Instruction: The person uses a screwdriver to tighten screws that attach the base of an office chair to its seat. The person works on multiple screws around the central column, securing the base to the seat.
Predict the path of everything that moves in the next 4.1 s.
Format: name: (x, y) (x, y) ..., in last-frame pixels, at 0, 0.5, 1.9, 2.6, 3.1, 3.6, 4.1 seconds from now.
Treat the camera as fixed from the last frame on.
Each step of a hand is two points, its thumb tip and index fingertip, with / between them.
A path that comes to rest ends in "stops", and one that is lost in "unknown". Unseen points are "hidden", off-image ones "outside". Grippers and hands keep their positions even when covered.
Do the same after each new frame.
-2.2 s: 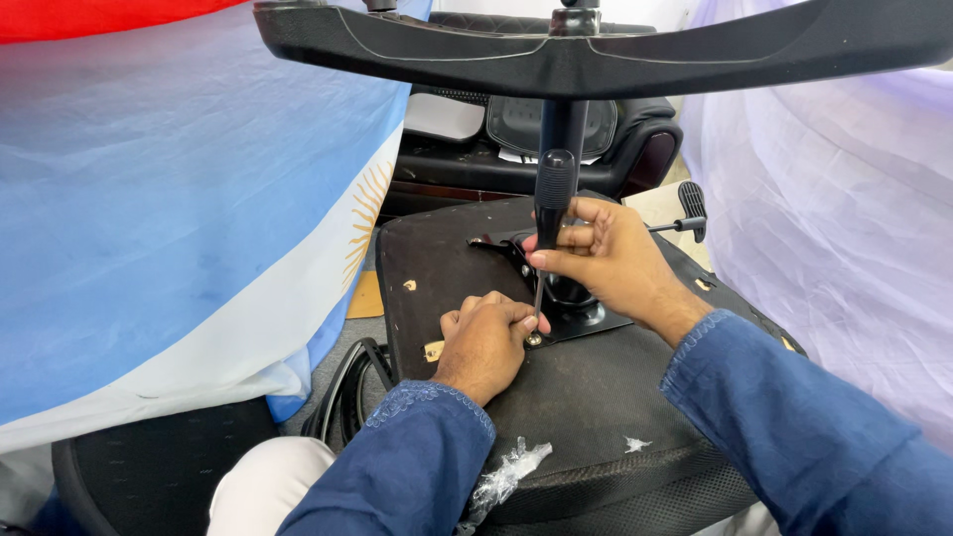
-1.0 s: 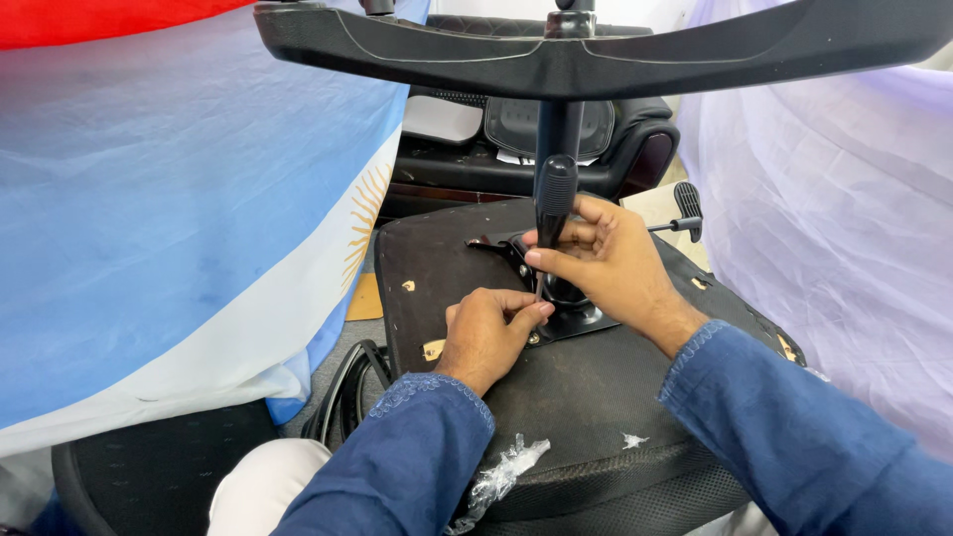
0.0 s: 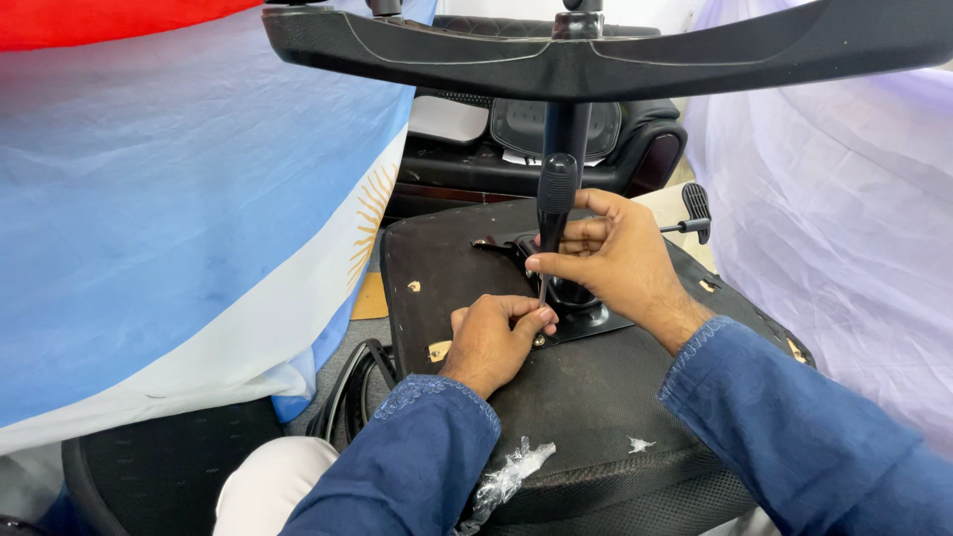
right hand: (543, 265)/(547, 212) (542, 267)/(547, 205) (532, 252)/(530, 207) (534, 259)/(524, 207) (536, 263)/(537, 227) (549, 259)/(547, 209) (556, 255)/(540, 203)

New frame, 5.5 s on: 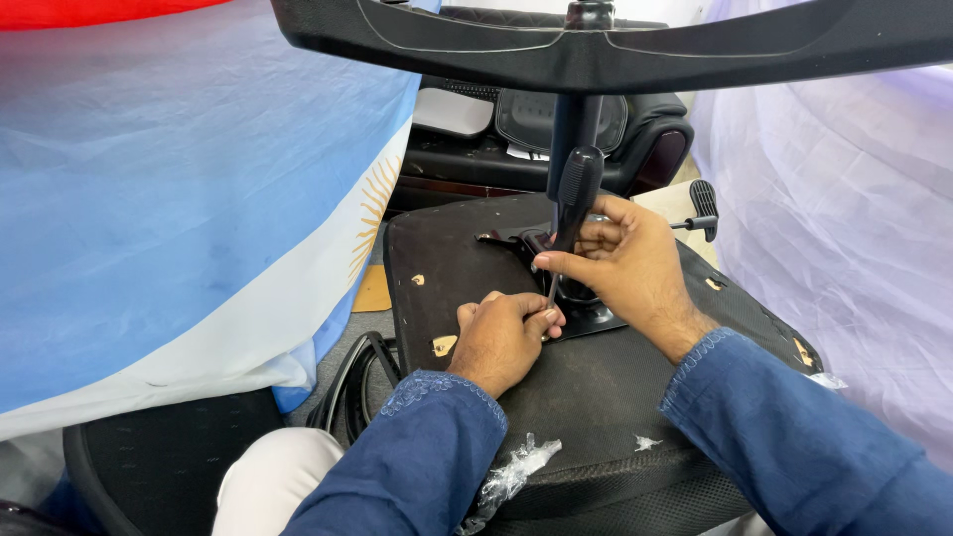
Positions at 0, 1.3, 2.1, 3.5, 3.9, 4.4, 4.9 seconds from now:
black-handled screwdriver: (569, 222) (563, 223) (549, 222) (569, 220) stops
right hand: (551, 263)/(563, 211) (552, 255)/(543, 193) (548, 256)/(536, 210) (554, 260)/(561, 208) (563, 268)/(567, 218) (559, 258)/(547, 202) (550, 252)/(551, 206)

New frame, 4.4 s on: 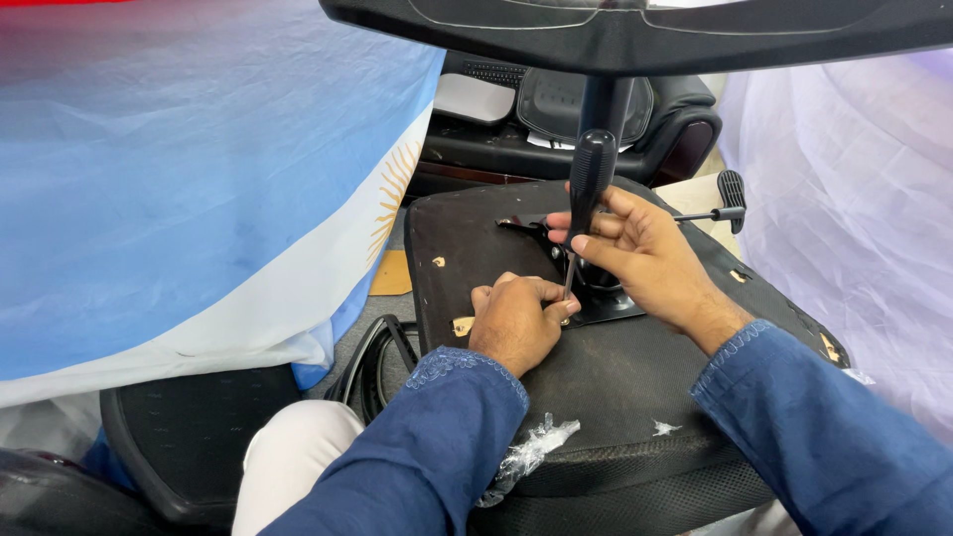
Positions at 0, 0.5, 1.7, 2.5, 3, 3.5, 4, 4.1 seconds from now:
black-handled screwdriver: (584, 207) (587, 208) (583, 207) (599, 207) (662, 204) (668, 226) (698, 209) (703, 216)
left hand: (575, 309)/(571, 304) (576, 308)/(571, 312) (577, 305)/(572, 308) (575, 309)/(574, 295) (551, 307)/(547, 311) (555, 295)/(551, 304) (563, 321)/(542, 293) (559, 323)/(539, 293)
right hand: (580, 244)/(570, 187) (572, 238)/(574, 191) (572, 241)/(564, 186) (577, 245)/(582, 208) (633, 229)/(643, 197) (638, 250)/(645, 222) (669, 228)/(681, 192) (674, 233)/(685, 200)

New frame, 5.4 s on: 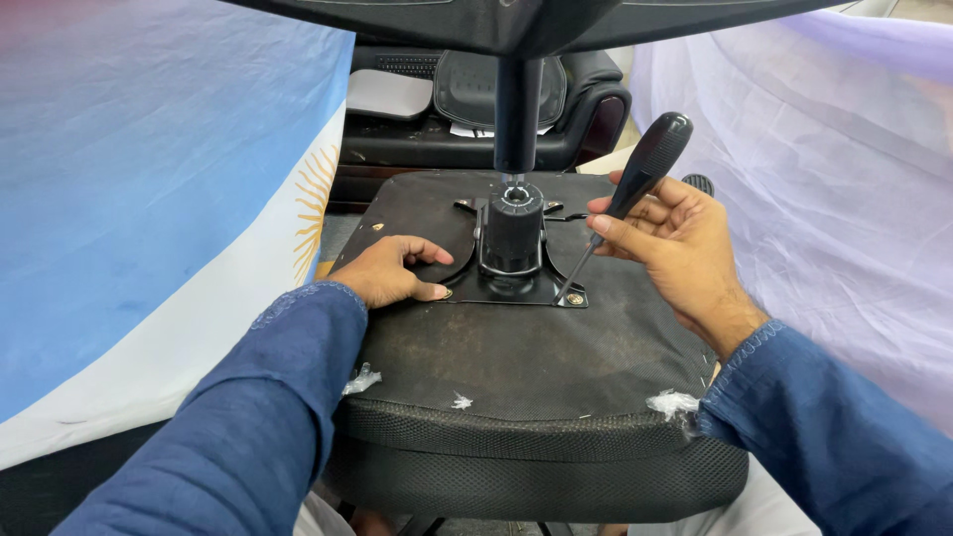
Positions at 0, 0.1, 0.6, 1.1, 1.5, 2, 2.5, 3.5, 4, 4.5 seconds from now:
black-handled screwdriver: (625, 195) (623, 195) (612, 200) (605, 207) (605, 209) (621, 183) (595, 197) (599, 195) stops
left hand: (446, 296)/(448, 266) (447, 297)/(448, 260) (446, 298)/(421, 302) (448, 297)/(440, 298) (447, 299)/(442, 292) (550, 297)/(553, 278) (568, 288)/(569, 279) (587, 292)/(585, 287) stops
right hand: (603, 218)/(606, 181) (604, 219)/(606, 181) (591, 225)/(593, 185) (583, 234)/(585, 192) (584, 237)/(585, 194) (598, 211)/(601, 172) (575, 229)/(578, 196) (596, 227)/(587, 191) stops

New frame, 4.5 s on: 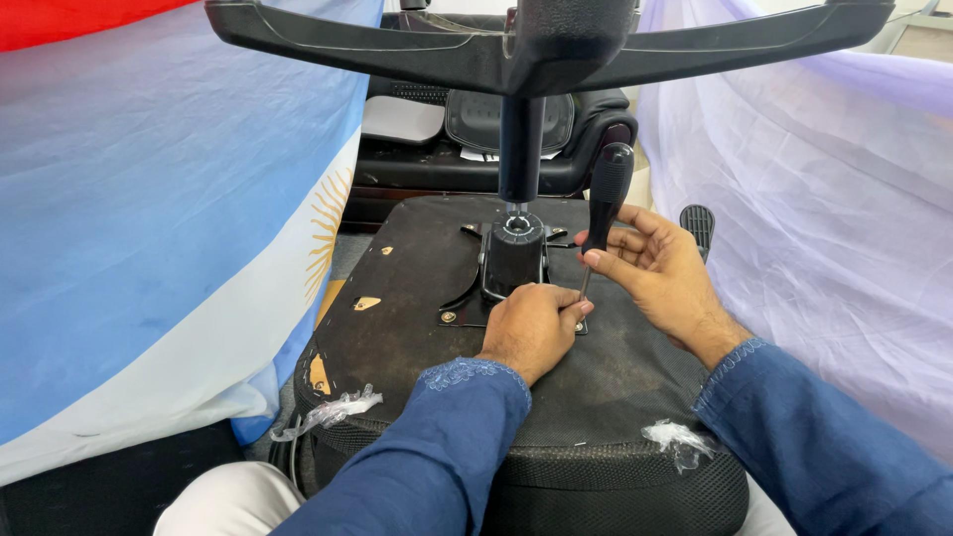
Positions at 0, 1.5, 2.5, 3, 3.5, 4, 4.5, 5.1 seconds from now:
black-handled screwdriver: (602, 220) (619, 224) (603, 219) (615, 219) (600, 220) (595, 217) (588, 218) (582, 216)
right hand: (594, 255)/(593, 211) (591, 255)/(600, 225) (584, 253)/(584, 220) (585, 253)/(588, 227) (584, 259)/(595, 240) (578, 257)/(587, 218) (571, 264)/(576, 226) (578, 241)/(574, 196)

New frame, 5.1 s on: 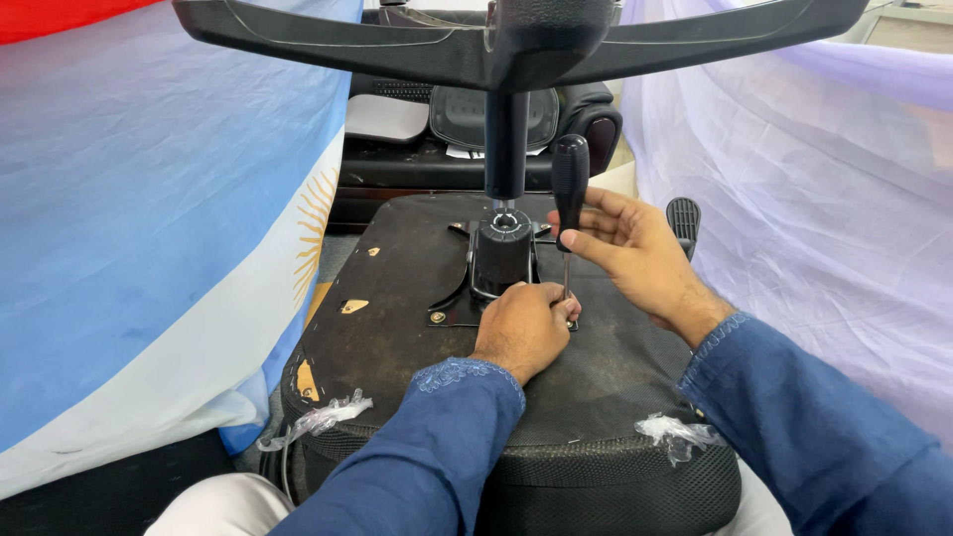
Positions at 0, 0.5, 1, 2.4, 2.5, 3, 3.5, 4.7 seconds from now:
black-handled screwdriver: (569, 210) (584, 211) (587, 209) (559, 214) (542, 228) (482, 345) (505, 350) (535, 358)
black office chair: (503, 280) (503, 280) (503, 280) (505, 279) (507, 279) (508, 276) (515, 284) (523, 286)
left hand: (572, 305)/(571, 316) (572, 292)/(571, 293) (576, 294)/(575, 302) (525, 307)/(517, 295) (487, 309)/(477, 297) (391, 316)/(364, 289) (373, 331)/(353, 309) (394, 309)/(342, 288)
right hand: (565, 235)/(560, 190) (568, 249)/(577, 203) (561, 247)/(566, 215) (550, 250)/(545, 207) (538, 260)/(529, 217) (484, 366)/(469, 338) (504, 369)/(490, 344) (543, 371)/(531, 354)

